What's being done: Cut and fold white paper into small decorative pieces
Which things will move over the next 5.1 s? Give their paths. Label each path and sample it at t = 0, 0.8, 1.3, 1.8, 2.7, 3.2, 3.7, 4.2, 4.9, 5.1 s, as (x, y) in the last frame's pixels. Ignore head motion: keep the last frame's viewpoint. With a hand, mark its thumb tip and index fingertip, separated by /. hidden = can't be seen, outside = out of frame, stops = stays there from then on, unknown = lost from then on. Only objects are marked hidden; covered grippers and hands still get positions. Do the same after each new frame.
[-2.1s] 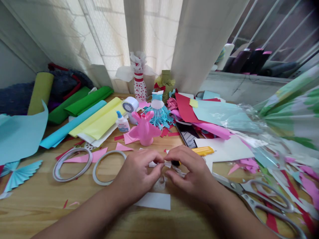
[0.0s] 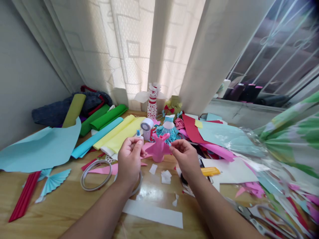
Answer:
small white paper piece: hidden hidden (167, 151) (166, 154) (166, 159) (164, 164) (167, 173) (169, 177) (171, 169) (171, 171)
left hand: (142, 141)/(142, 142) (157, 153)/(157, 156) (165, 157)/(163, 156) (166, 156)/(164, 160) (168, 160)/(164, 165) (164, 163)/(161, 169) (164, 170)/(163, 177) (170, 172)/(166, 182) (172, 171)/(166, 176) (173, 171)/(168, 177)
right hand: (171, 147)/(172, 146) (168, 172)/(168, 174) (170, 150)/(171, 154) (169, 154)/(169, 157) (171, 159)/(171, 162) (158, 181)/(159, 179) (176, 177)/(173, 179) (176, 176)/(174, 181) (180, 173)/(179, 170) (177, 172)/(178, 174)

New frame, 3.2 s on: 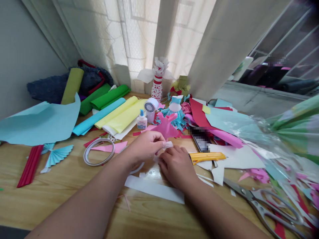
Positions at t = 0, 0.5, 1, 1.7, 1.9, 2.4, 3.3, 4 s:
small white paper piece: (168, 145) (171, 154) (173, 158) (175, 150) (176, 152) (177, 149) (180, 153) (182, 153)
left hand: (168, 144)/(165, 149) (168, 151)/(167, 157) (174, 153)/(170, 162) (177, 152)/(170, 157) (178, 152)/(172, 157) (175, 147)/(171, 158) (181, 154)/(176, 161) (180, 153)/(175, 160)
right hand: (161, 161)/(161, 160) (181, 158)/(177, 160) (180, 158)/(178, 162) (185, 154)/(184, 152) (182, 154)/(183, 156) (184, 160)/(188, 162) (183, 153)/(185, 156) (224, 155)/(219, 151)

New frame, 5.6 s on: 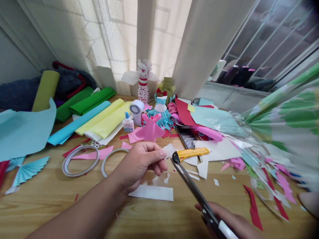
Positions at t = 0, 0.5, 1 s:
left hand: (169, 153)/(163, 160) (173, 156)/(168, 165) (171, 158)/(166, 165)

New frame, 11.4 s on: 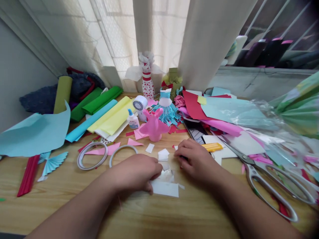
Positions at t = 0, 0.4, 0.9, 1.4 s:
left hand: (149, 193)/(153, 181) (153, 185)/(153, 178) (161, 167)/(162, 165) (168, 168)/(168, 166)
right hand: (182, 157)/(176, 159) (177, 168)/(171, 174) (182, 165)/(179, 169) (182, 164)/(179, 168)

